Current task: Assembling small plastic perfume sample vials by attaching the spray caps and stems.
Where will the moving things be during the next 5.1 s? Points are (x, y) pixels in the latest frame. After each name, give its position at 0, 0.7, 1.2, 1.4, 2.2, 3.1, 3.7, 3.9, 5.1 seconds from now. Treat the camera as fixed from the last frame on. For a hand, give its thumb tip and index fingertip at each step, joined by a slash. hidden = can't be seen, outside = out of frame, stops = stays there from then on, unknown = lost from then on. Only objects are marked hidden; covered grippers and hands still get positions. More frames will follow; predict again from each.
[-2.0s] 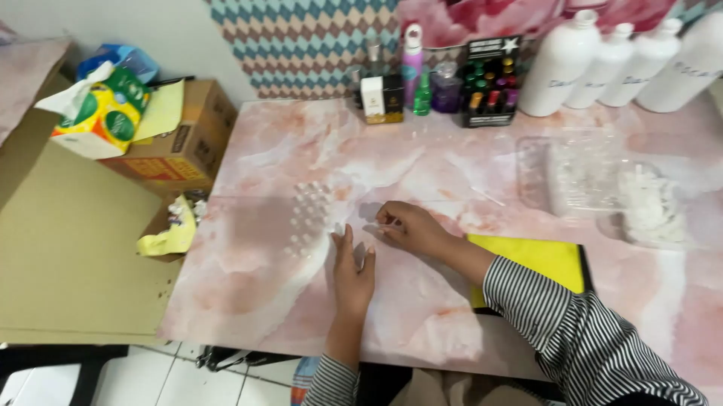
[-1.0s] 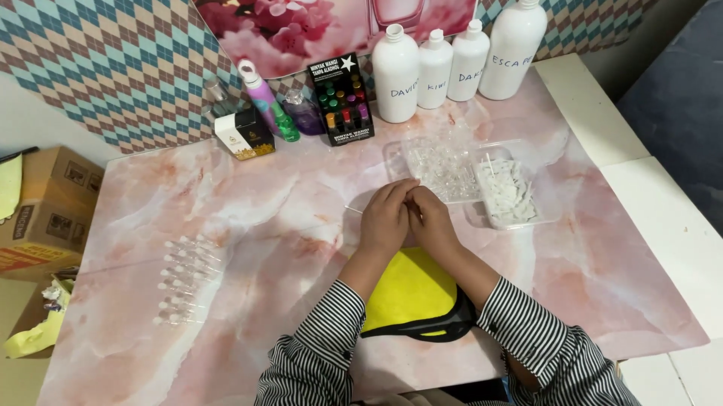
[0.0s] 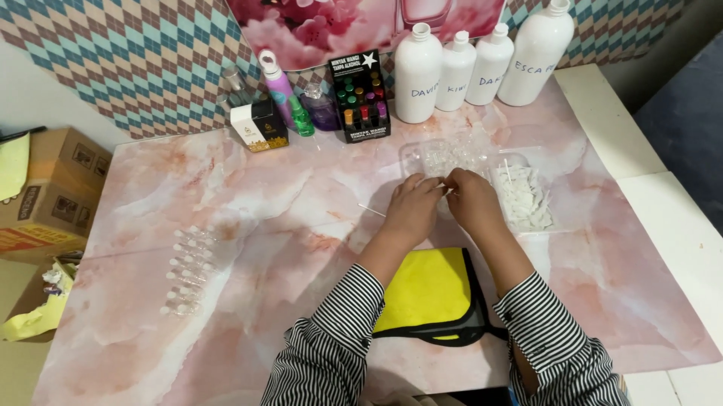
small clear sample vial: hidden (345, 203) (322, 194) (325, 194) (332, 197) stops
thin white swab stick: (372, 210) hidden hidden hidden (343, 182) (345, 184) stops
left hand: (434, 203)/(441, 193) (352, 206)/(343, 189) (327, 195)/(322, 181) (332, 194)/(327, 182) (341, 200)/(334, 188) (333, 192)/(328, 183) stops
right hand: (453, 195)/(448, 187) (370, 208)/(368, 187) (357, 205)/(352, 197) (352, 190)/(348, 182) (350, 181)/(365, 171) (351, 185)/(363, 181) (360, 181)/(371, 177) stops

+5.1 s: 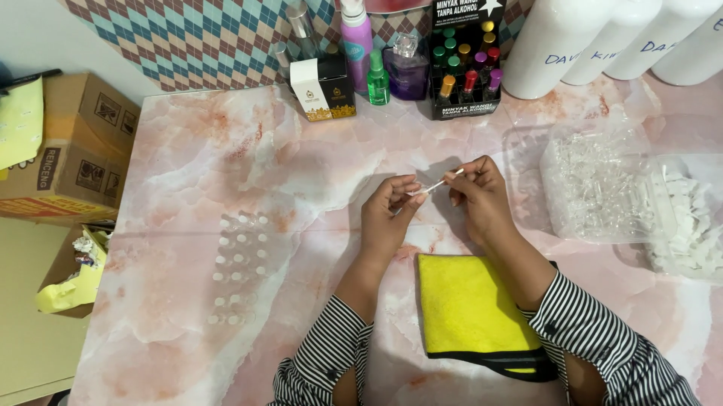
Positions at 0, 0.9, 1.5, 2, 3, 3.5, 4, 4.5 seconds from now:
left hand: (424, 196)/(415, 178) (416, 187)/(414, 180) (426, 198)/(411, 177) (415, 190)/(411, 177) (428, 196)/(415, 179) (417, 189)/(413, 177) (425, 196)/(412, 178) (412, 186)/(411, 178)

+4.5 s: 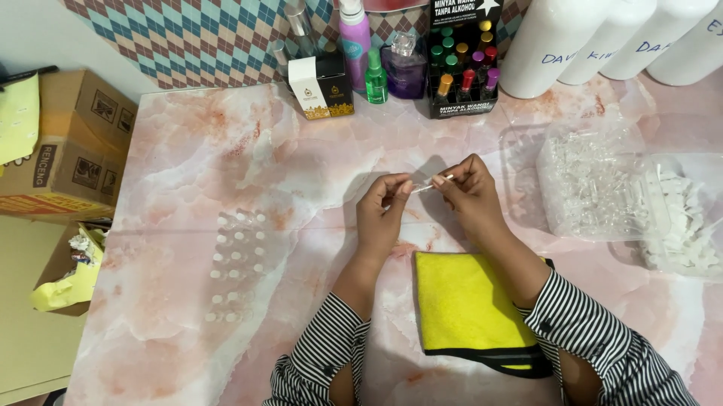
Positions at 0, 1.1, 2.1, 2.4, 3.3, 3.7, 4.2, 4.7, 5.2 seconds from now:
small clear sample vial: (411, 189) (415, 190) (420, 191) (415, 193) (392, 173) (398, 176) (415, 184) stops
thin white swab stick: (433, 185) (435, 182) (439, 181) (440, 179) (419, 176) (419, 177) (429, 168) stops
yellow cloth with black trim: (479, 308) (479, 308) (479, 308) (479, 308) (479, 308) (486, 312) (441, 238) (445, 230) (446, 232)
left hand: (410, 185)/(409, 177) (423, 191)/(412, 178) (427, 196)/(418, 181) (416, 187)/(422, 187) (389, 177)/(396, 167) (394, 177)/(403, 168) (414, 183)/(421, 174) (407, 184)/(412, 170) (417, 189)/(414, 173)
right hand: (436, 175)/(451, 176) (439, 173)/(455, 175) (440, 171)/(455, 175) (445, 169)/(460, 173) (423, 282)/(425, 252) (437, 267)/(441, 255) (422, 191)/(426, 183) stops

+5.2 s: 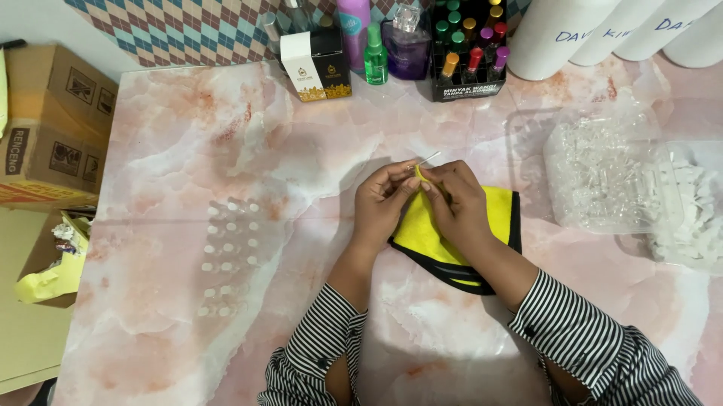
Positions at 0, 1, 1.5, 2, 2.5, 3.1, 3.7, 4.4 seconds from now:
left hand: (419, 177)/(415, 160) (412, 170)/(410, 154) (420, 176)/(420, 154) (408, 169)/(410, 152) (423, 178)/(419, 157) (407, 169)/(411, 152) stops

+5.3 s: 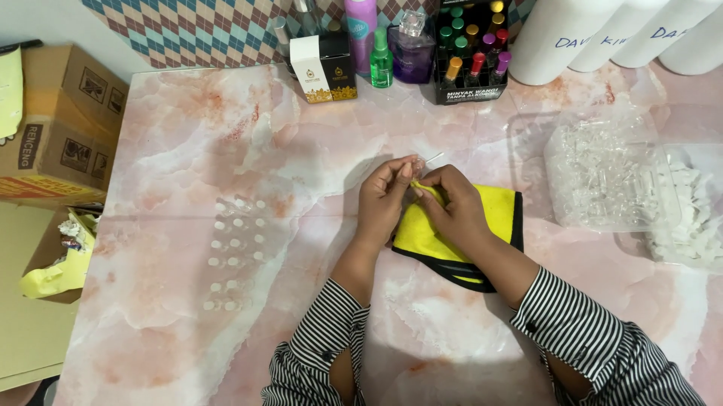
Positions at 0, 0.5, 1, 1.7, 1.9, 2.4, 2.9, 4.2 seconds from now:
left hand: (410, 166)/(416, 156) (420, 170)/(421, 158) (417, 170)/(412, 159) (428, 179)/(425, 158) (430, 180)/(421, 159) (418, 169)/(416, 151) (420, 173)/(426, 155) (428, 179)/(417, 160)
right hand: (417, 191)/(422, 185) (431, 178)/(433, 174) (422, 182)/(423, 176) (433, 176)/(436, 169) (432, 176)/(430, 168) (412, 190)/(416, 183) (429, 175)/(433, 170) (429, 179)/(429, 172)

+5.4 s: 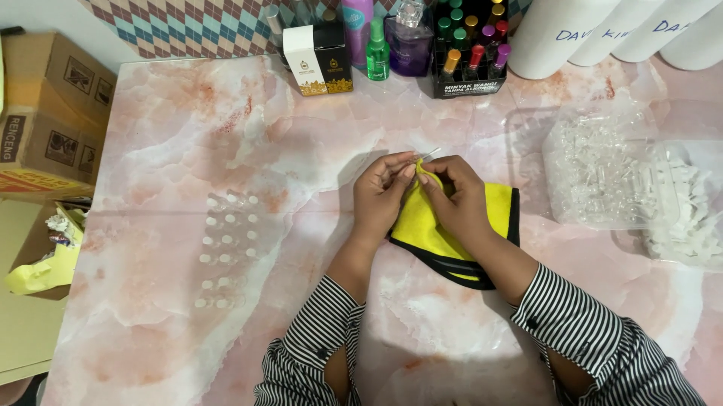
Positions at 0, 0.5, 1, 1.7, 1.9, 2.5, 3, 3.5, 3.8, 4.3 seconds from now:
left hand: (414, 166)/(414, 151) (406, 162)/(405, 150) (428, 172)/(422, 153) (406, 164)/(408, 147) (414, 166)/(419, 151) (409, 162)/(409, 146) (409, 164)/(415, 145) (414, 167)/(415, 152) (401, 160)/(409, 145) (425, 175)/(420, 158)
right hand: (420, 176)/(424, 169) (418, 182)/(423, 175) (428, 172)/(431, 167) (426, 176)/(431, 172) (429, 173)/(435, 167) (414, 186)/(419, 177) (435, 170)/(439, 165) (422, 175)/(425, 166) (414, 187)/(418, 178) (431, 173)/(429, 161)

